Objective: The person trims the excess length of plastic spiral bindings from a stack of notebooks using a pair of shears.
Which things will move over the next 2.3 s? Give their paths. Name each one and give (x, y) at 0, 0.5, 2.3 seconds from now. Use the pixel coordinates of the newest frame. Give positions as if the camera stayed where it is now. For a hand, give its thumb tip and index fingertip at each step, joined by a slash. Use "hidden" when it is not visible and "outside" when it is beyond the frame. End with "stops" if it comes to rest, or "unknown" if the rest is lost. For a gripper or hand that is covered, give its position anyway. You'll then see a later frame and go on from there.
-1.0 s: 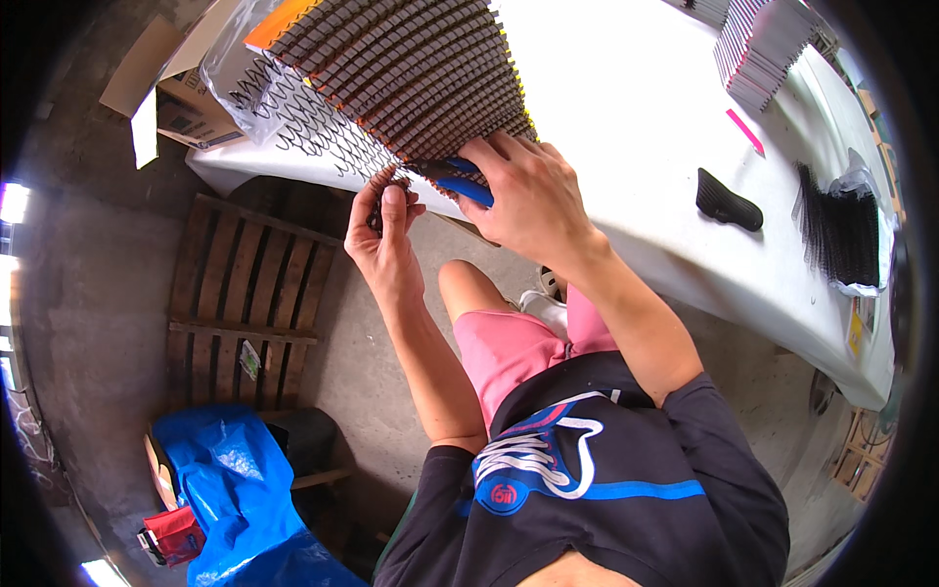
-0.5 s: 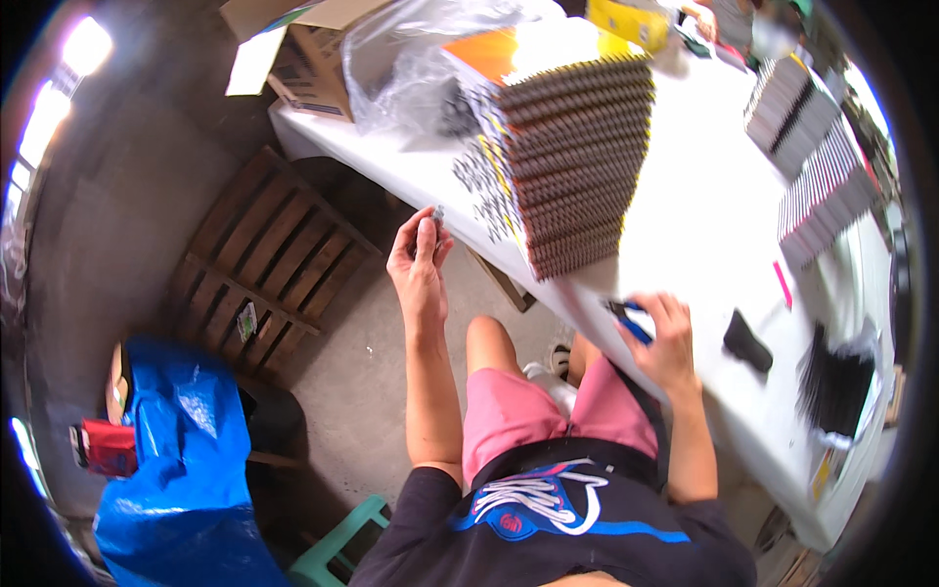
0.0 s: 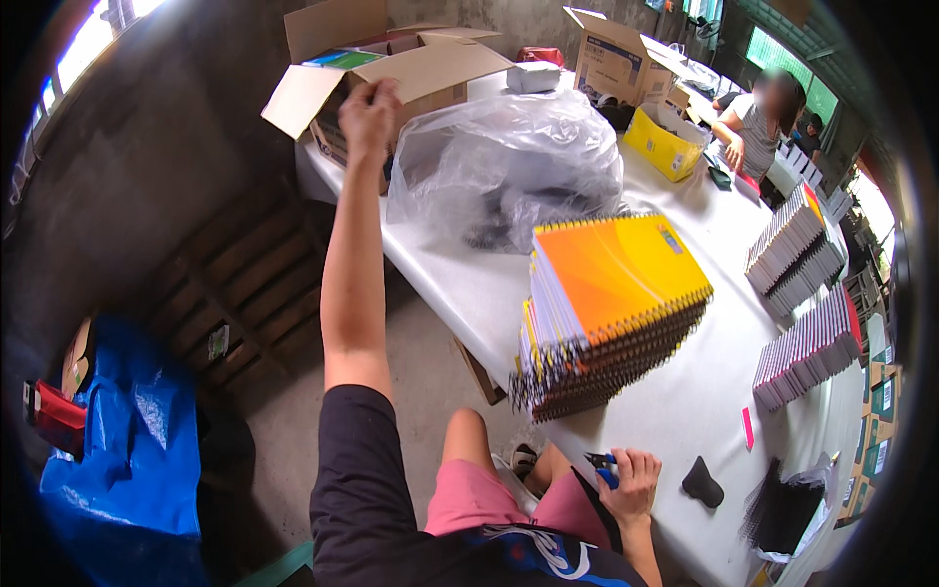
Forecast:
blue-handled shears: (603, 468) (609, 469) (565, 420)
left hand: (392, 86)/(392, 86) (527, 241)/(526, 240) (514, 373)/(512, 353)
right hand: (600, 473)/(617, 451) (602, 476)/(620, 453) (556, 423)/(584, 395)

